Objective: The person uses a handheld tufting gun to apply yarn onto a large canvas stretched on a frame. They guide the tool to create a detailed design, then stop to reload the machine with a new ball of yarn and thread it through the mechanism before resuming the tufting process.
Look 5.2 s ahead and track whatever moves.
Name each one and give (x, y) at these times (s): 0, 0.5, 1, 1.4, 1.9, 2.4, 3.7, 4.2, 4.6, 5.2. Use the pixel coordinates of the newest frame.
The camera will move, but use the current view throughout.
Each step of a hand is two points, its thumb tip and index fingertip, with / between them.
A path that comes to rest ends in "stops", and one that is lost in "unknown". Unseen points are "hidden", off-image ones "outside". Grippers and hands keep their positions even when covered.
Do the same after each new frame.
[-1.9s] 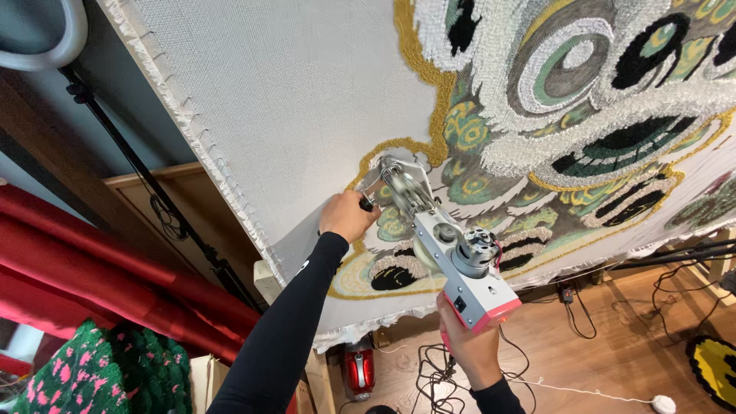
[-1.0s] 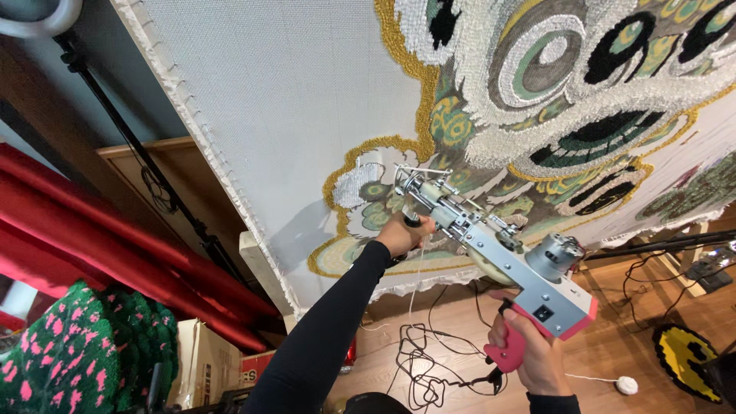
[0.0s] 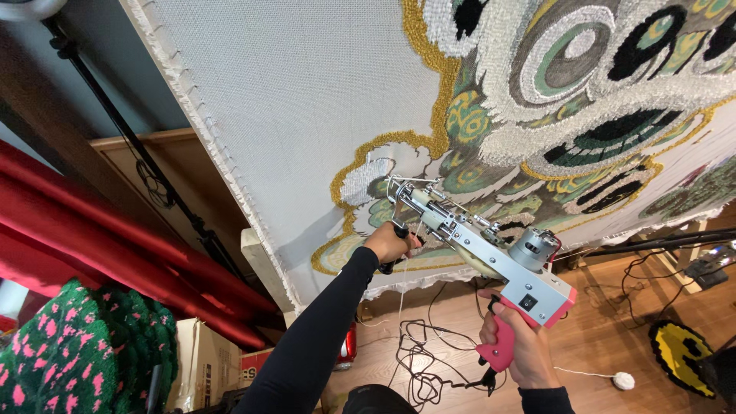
pink and silver tufting gun: (488, 256) (495, 257) (494, 254) (491, 249) (473, 235) (463, 231) (453, 221) (455, 220) stops
left hand: (414, 242)/(413, 248) (427, 245)/(416, 250) (427, 241)/(415, 246) (425, 238)/(413, 243) (417, 218)/(413, 219) (414, 211)/(410, 216) (402, 192)/(390, 204) stops
right hand: (497, 307)/(484, 294) (506, 309)/(490, 296) (505, 305)/(488, 294) (502, 301)/(486, 291) (481, 284)/(470, 274) (467, 281)/(461, 270) (454, 272)/(451, 265) (456, 273)/(452, 266) stops

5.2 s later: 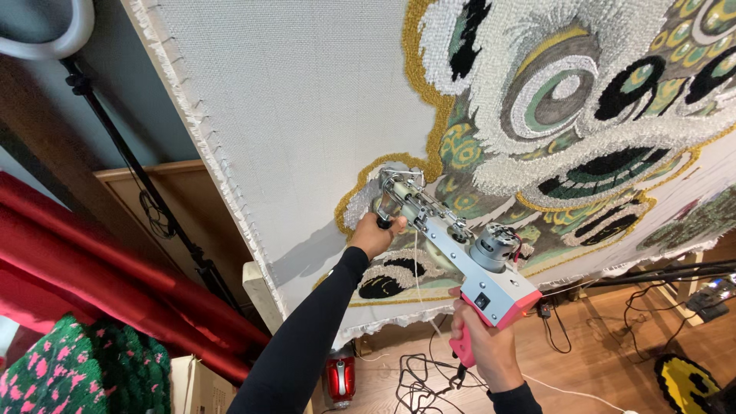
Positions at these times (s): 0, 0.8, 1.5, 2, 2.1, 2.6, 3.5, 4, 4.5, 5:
pink and silver tufting gun: (458, 251) (515, 272) (499, 276) (496, 272) (495, 271) (483, 261) (453, 255) (461, 251) (471, 255) (514, 265)
left hand: (406, 221)/(390, 228) (440, 246)/(432, 249) (432, 261)/(422, 266) (429, 260)/(418, 266) (428, 258)/(417, 263) (424, 247)/(422, 251) (405, 232)/(404, 234) (408, 224)/(407, 225) (416, 226)/(411, 226) (442, 238)/(434, 240)
right hand: (459, 307)/(454, 295) (534, 331)/(514, 312) (518, 334)/(497, 319) (514, 327)/(492, 313) (513, 325)/(492, 312) (498, 314)/(480, 303) (456, 307)/(452, 301) (461, 304)/(456, 299) (474, 311)/(464, 294) (534, 326)/(512, 309)

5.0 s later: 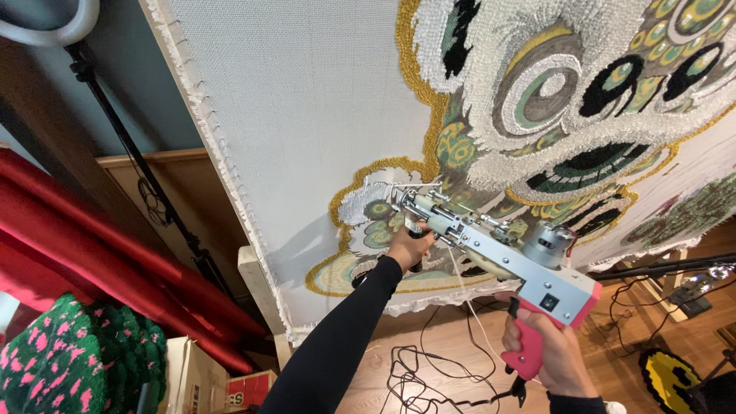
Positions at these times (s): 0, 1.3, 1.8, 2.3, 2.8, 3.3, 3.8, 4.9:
pink and silver tufting gun: (504, 258) (494, 261) (492, 260) (485, 254) (523, 271) (541, 266) (519, 266) (487, 260)
left hand: (436, 232)/(428, 234) (432, 252)/(429, 255) (432, 252)/(429, 255) (428, 245)/(424, 249) (447, 252)/(439, 244) (461, 253)/(456, 258) (442, 260)/(435, 256) (402, 257)/(394, 265)
right hand: (521, 313)/(501, 298) (514, 310)/(491, 303) (512, 311)/(488, 302) (502, 305)/(482, 296) (551, 321)/(523, 312) (574, 318)/(539, 311) (547, 318)/(517, 309) (505, 312)/(481, 305)

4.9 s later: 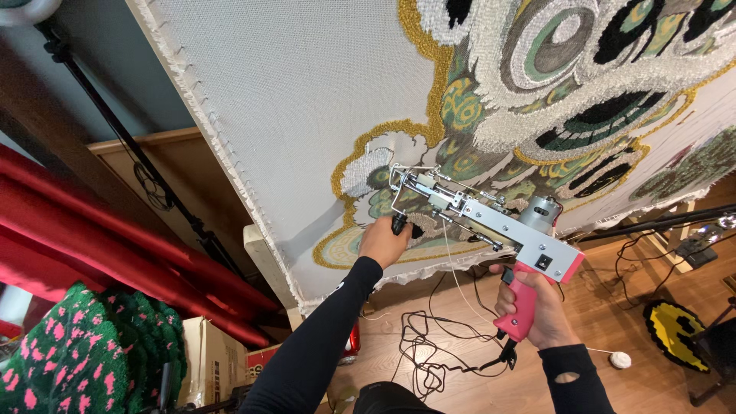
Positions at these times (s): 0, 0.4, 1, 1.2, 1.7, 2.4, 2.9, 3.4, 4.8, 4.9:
pink and silver tufting gun: (498, 224) (489, 217) (452, 218) (447, 217) (444, 214) (447, 214) (448, 213) (473, 220) (504, 226) (503, 225)
left hand: (410, 226)/(402, 236) (403, 218)/(393, 226) (373, 200)/(363, 200) (370, 197)/(361, 198) (369, 193)/(360, 189) (369, 189)/(360, 189) (370, 187)/(362, 184) (408, 205)/(400, 200) (432, 224)/(433, 230) (431, 223)/(432, 229)
right hand: (519, 275)/(493, 270) (506, 266)/(484, 263) (456, 265)/(449, 254) (451, 265)/(445, 258) (447, 262)/(442, 257) (447, 257)/(443, 253) (449, 257)/(445, 254) (481, 271)/(470, 256) (526, 278)/(500, 267) (523, 276)/(498, 266)

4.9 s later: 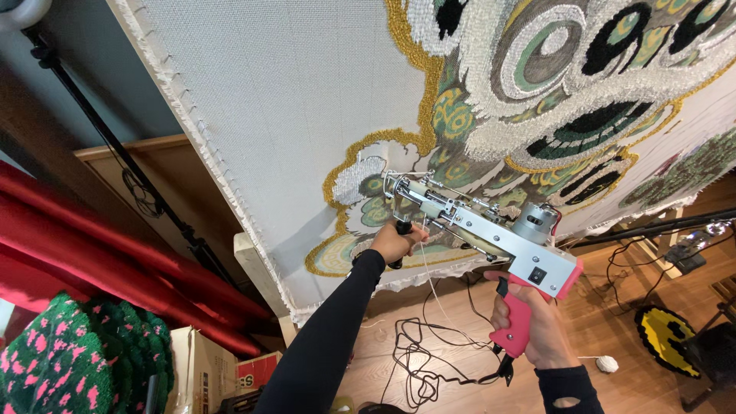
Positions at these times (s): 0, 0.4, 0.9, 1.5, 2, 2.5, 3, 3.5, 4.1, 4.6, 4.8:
pink and silver tufting gun: (493, 236) (484, 229) (464, 224) (438, 220) (439, 220) (443, 218) (486, 231) (509, 239) (499, 237) stops
left hand: (422, 232)/(424, 238) (419, 224)/(419, 227) (405, 209)/(401, 219) (379, 201)/(364, 210) (380, 196)/(364, 206) (384, 192)/(367, 202) (425, 216)/(420, 214) (434, 222)/(434, 220) (432, 231)/(433, 235) (433, 229)/(427, 228) (433, 227)/(427, 226)
right hand: (513, 287)/(488, 277) (503, 278)/(480, 268) (474, 270)/(461, 260) (445, 269)/(440, 265) (445, 267)/(440, 263) (448, 266)/(441, 259) (509, 284)/(488, 269) (531, 294)/(504, 280) (521, 288)/(495, 282) (517, 284)/(490, 279) (515, 282)/(488, 276)

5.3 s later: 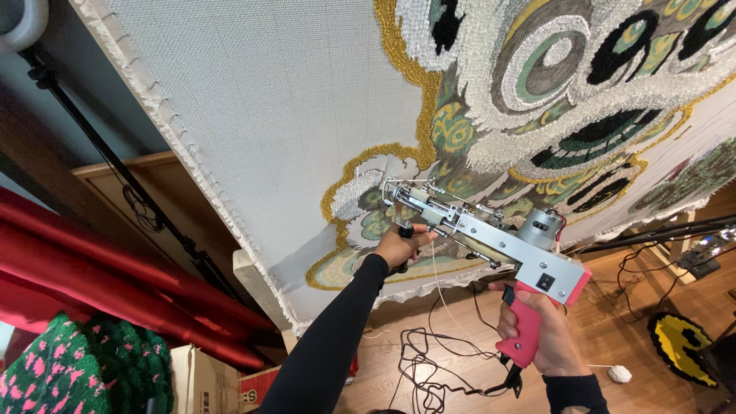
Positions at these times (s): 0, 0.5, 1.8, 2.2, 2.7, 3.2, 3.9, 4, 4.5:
pink and silver tufting gun: (499, 241) (472, 237) (433, 239) (435, 239) (493, 239) (508, 243) (511, 244) (511, 240) (564, 222)
left hand: (434, 235)/(428, 233) (414, 222)/(409, 222) (367, 208)/(355, 212) (374, 209)/(359, 216) (429, 225)/(421, 221) (441, 228)/(436, 227) (439, 233)/(442, 236) (438, 233)/(440, 237) (473, 228)/(477, 236)
right hand: (520, 294)/(492, 288) (486, 289)/(473, 279) (435, 289)/(436, 284) (438, 292)/(440, 283) (517, 296)/(497, 284) (536, 302)/(509, 289) (540, 299)/(511, 291) (544, 296)/(514, 289) (627, 262)/(570, 265)

